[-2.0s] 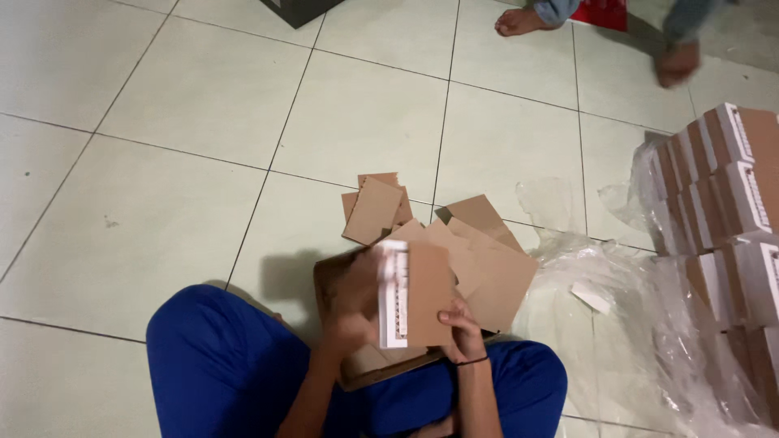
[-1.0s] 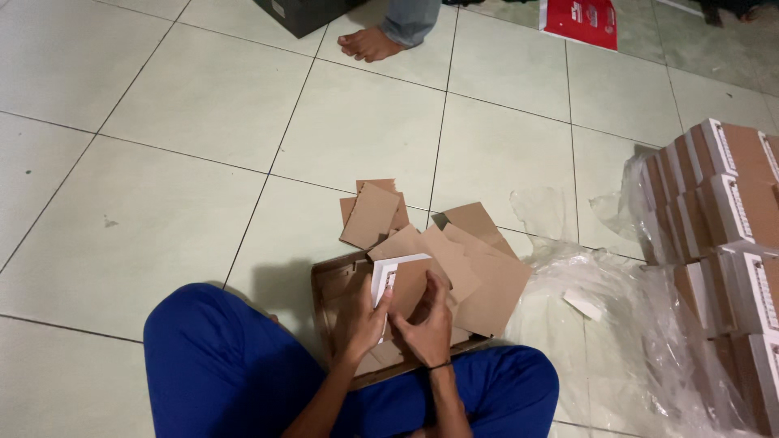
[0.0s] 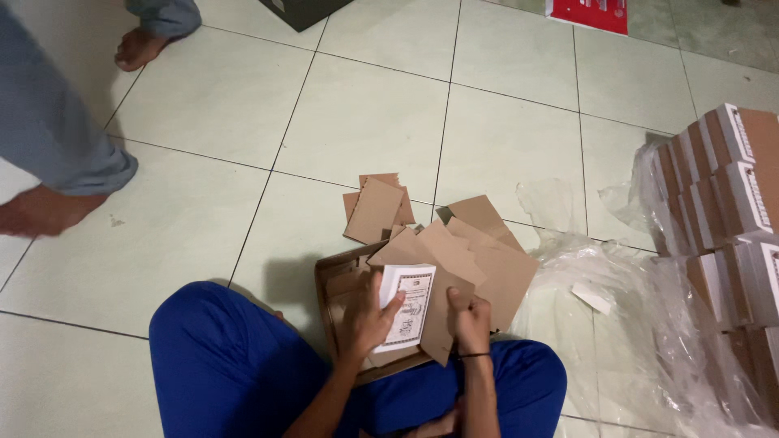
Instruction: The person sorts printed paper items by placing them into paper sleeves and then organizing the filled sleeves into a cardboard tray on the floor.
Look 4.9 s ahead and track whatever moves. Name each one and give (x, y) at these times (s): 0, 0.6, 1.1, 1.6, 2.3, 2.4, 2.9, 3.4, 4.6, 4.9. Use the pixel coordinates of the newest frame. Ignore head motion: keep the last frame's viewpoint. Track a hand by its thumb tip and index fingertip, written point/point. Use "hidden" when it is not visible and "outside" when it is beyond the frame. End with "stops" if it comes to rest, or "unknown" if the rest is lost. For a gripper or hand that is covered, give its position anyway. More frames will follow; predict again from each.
white booklet with ornate title page: (403, 308) (401, 311) (398, 305) (390, 300) (392, 300) (392, 300) (390, 297) (382, 290) stops
brown paper sleeve: (446, 315) (442, 318) (442, 315) (438, 305) (440, 308) (440, 307) (443, 304) (437, 281) (449, 284) (439, 274)
left hand: (404, 300)/(390, 290) (405, 304)/(384, 288) (395, 291)/(377, 285) (387, 288)/(373, 286) (387, 289)/(371, 282) (386, 289)/(371, 283) (385, 286)/(369, 288) (374, 282)/(363, 284) (380, 287)/(358, 281) (372, 283)/(356, 285)
right hand: (453, 292)/(451, 313) (457, 291)/(460, 315) (459, 290)/(456, 304) (431, 304)/(446, 325) (441, 293)/(439, 302) (442, 295)/(440, 303) (442, 290)/(444, 297) (429, 298)/(423, 304) (430, 294)/(435, 294) (425, 295)/(420, 305)

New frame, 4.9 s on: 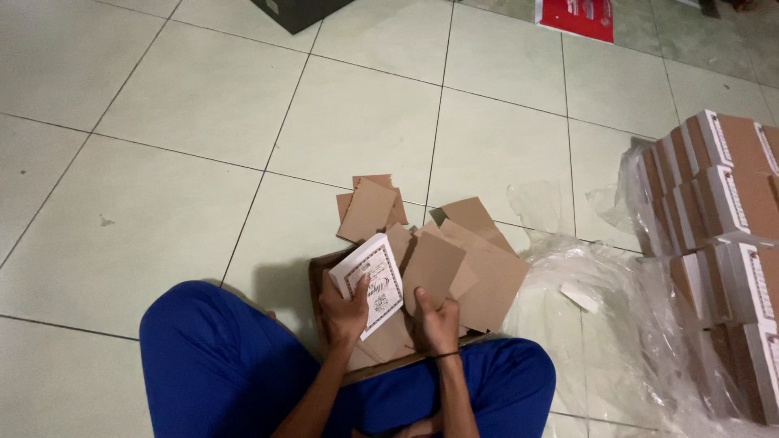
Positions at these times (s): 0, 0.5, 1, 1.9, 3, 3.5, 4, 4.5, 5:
white booklet with ornate title page: (370, 285) (370, 283) (369, 282) (355, 274) outside outside outside outside hidden
brown paper sleeve: (431, 273) (439, 270) (443, 269) (450, 278) (456, 274) stops
left hand: (365, 281)/(349, 283) (364, 281)/(350, 283) (363, 280)/(347, 284) (346, 275)/(329, 270) outside outside outside (516, 418)/(521, 402) (425, 288)/(423, 244)
right hand: (417, 293)/(413, 303) (434, 292)/(428, 307) (423, 289)/(424, 299) (430, 297)/(438, 306) outside outside unknown

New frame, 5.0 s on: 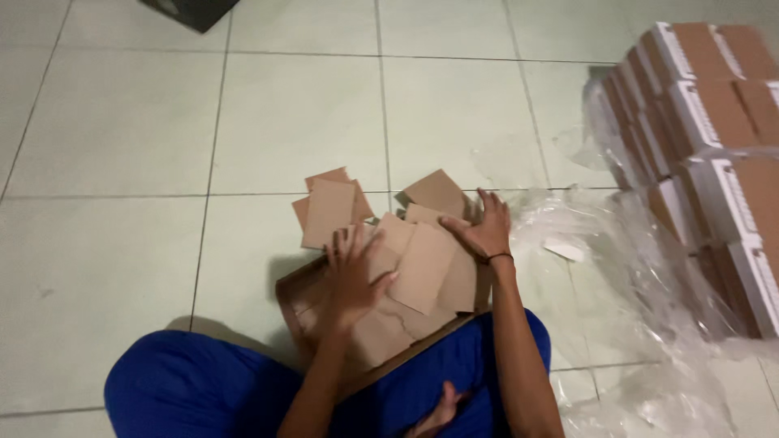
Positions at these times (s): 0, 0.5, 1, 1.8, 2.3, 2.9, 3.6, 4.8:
brown paper sleeve: (422, 265) (422, 265) (403, 295) hidden hidden hidden hidden hidden
bunch of large brown paper sheets: (448, 237) (443, 229) (437, 239) (420, 276) (413, 269) (406, 269) (382, 280) (390, 239)
bunch of small brown paper pieces: (330, 211) (330, 211) (330, 211) (330, 211) (330, 211) (330, 211) (330, 211) (340, 196)
left hand: (398, 282)/(385, 237) (413, 297)/(392, 251) (371, 264)/(355, 244) (384, 301)/(354, 254) (366, 277)/(341, 248) (376, 288)/(356, 259) (385, 339)/(368, 273) (362, 217)/(315, 198)
right hand: (440, 230)/(476, 198) (439, 217)/(466, 210) (431, 231)/(448, 236) (438, 279)/(428, 255) (422, 289)/(430, 277) (423, 297)/(429, 296) (411, 293)/(433, 263) (376, 308)/(382, 270)

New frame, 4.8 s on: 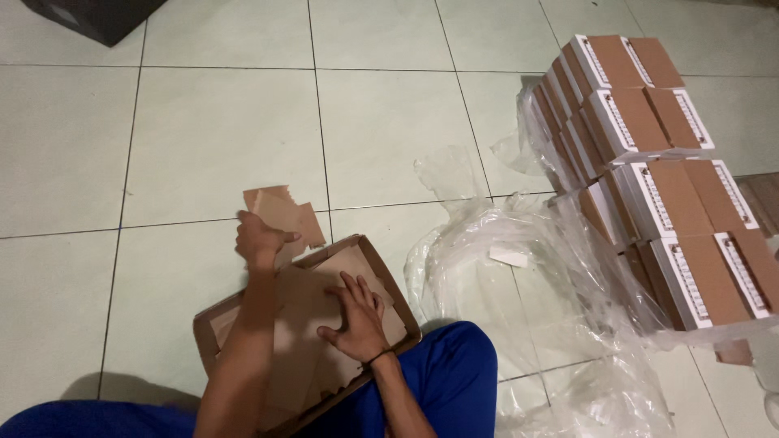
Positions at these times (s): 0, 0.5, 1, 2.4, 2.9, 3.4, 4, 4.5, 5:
bunch of small brown paper pieces: (280, 221) (295, 276) (271, 351) (260, 282) stops
shallow cardboard tray: (307, 337) (307, 337) (307, 337) (300, 284) (304, 281) (310, 280) (310, 280) (310, 280) (301, 286)
crumpled clear plastic wrap: (523, 304) (523, 304) (523, 304) (523, 304) (552, 315) (580, 327) (519, 228) (267, 106) (78, 184)
left hand: (304, 242)/(252, 226) (291, 290)/(287, 269) (325, 359)/(306, 357) (361, 352)/(361, 317) (364, 343)/(366, 316) (465, 311)/(464, 291) (466, 296)/(475, 238) (188, 148)/(171, 137) (159, 250)/(50, 254)
right hand: (322, 340)/(327, 298) (335, 346)/(339, 293) (347, 320)/(352, 304) (369, 397)/(405, 404) unknown

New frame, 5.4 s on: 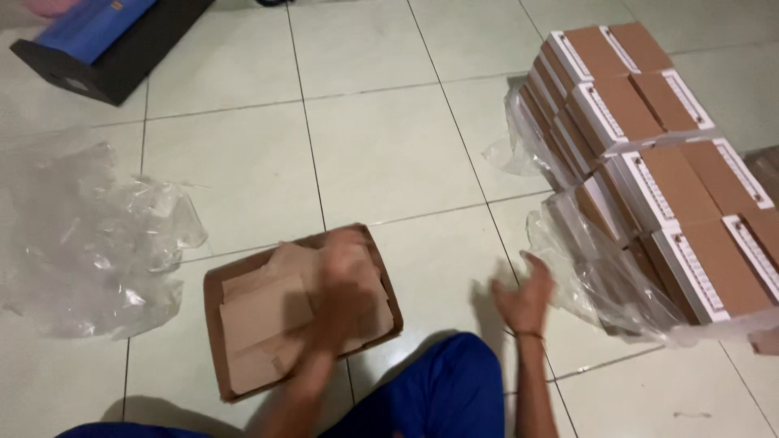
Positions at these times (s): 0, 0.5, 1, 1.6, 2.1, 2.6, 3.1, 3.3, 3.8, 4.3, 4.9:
stack of sleeved booklets in clear plastic: (676, 237) (691, 235) (669, 240) (663, 234) (658, 227) (676, 239) (684, 239) (690, 244) (659, 246) (652, 245) (580, 285)
white booklet with Arabic text: (699, 275) (699, 275) (699, 275) (699, 275) (699, 275) (699, 275) (699, 275) (697, 268) (668, 268) (648, 283) (562, 348)
brown paper sleeve: (724, 268) (724, 268) (724, 268) (724, 268) (724, 268) (724, 268) (724, 268) (720, 258) (690, 261) (678, 270) (591, 335)
left hand: (373, 263)/(365, 249) (534, 297)/(561, 247) (580, 271)/(571, 272) (564, 283)/(553, 280) (555, 282)/(541, 278) (569, 244)/(554, 222) (587, 235)/(562, 221) (572, 237)/(566, 226) (546, 239)/(549, 244) (529, 243)/(529, 252) (451, 301)/(451, 303)
right hand: (495, 288)/(523, 262) (588, 298)/(599, 282) (584, 299)/(592, 310) (578, 304)/(577, 330) (572, 305)/(570, 328) (625, 316)/(640, 338) (606, 318)/(600, 321) (607, 322)/(603, 323) (583, 334)/(576, 336) (565, 348)/(558, 346) (492, 395)/(485, 391)

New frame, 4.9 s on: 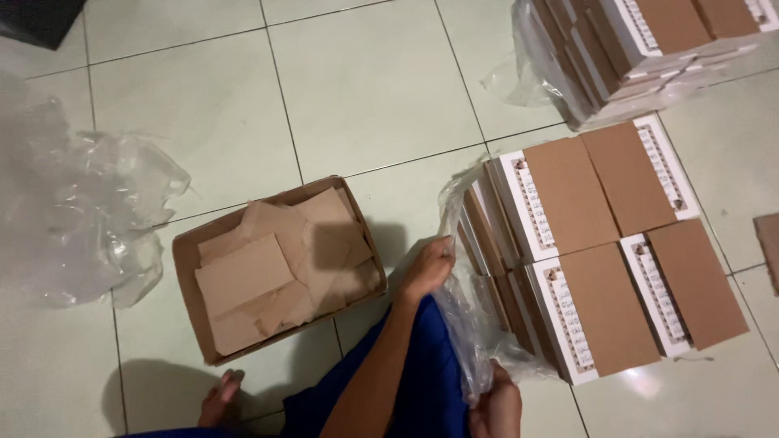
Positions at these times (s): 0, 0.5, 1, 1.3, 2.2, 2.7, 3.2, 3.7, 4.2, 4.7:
stack of sleeved booklets in clear plastic: (600, 249) (602, 249) (590, 245) (593, 247) (574, 266) stops
white booklet with Arabic text: (572, 319) (564, 317) (560, 308) (564, 312) (539, 337) (528, 334) (475, 376) (294, 308) (288, 312) (296, 303)
brown paper sleeve: (609, 309) (604, 306) (597, 301) (600, 305) (571, 328) (569, 333) (517, 372) (310, 314) (339, 298) (308, 315)
left hand: (447, 266)/(446, 269) (447, 256)/(443, 242) (470, 236)/(461, 241) (458, 229)/(448, 254) (424, 267)/(417, 261) (502, 336)/(495, 315) (465, 362)/(458, 351) (269, 303)/(267, 289) (266, 298)/(258, 278) (299, 314)/(265, 297)
right hand: (491, 366)/(483, 361) outside/(522, 411) (522, 379)/(553, 383) (512, 365)/(508, 376) (476, 423)/(492, 416) (504, 352)/(542, 316) (446, 414)/(482, 363) (264, 337)/(328, 282) (334, 289)/(336, 260) (299, 316)/(310, 282)

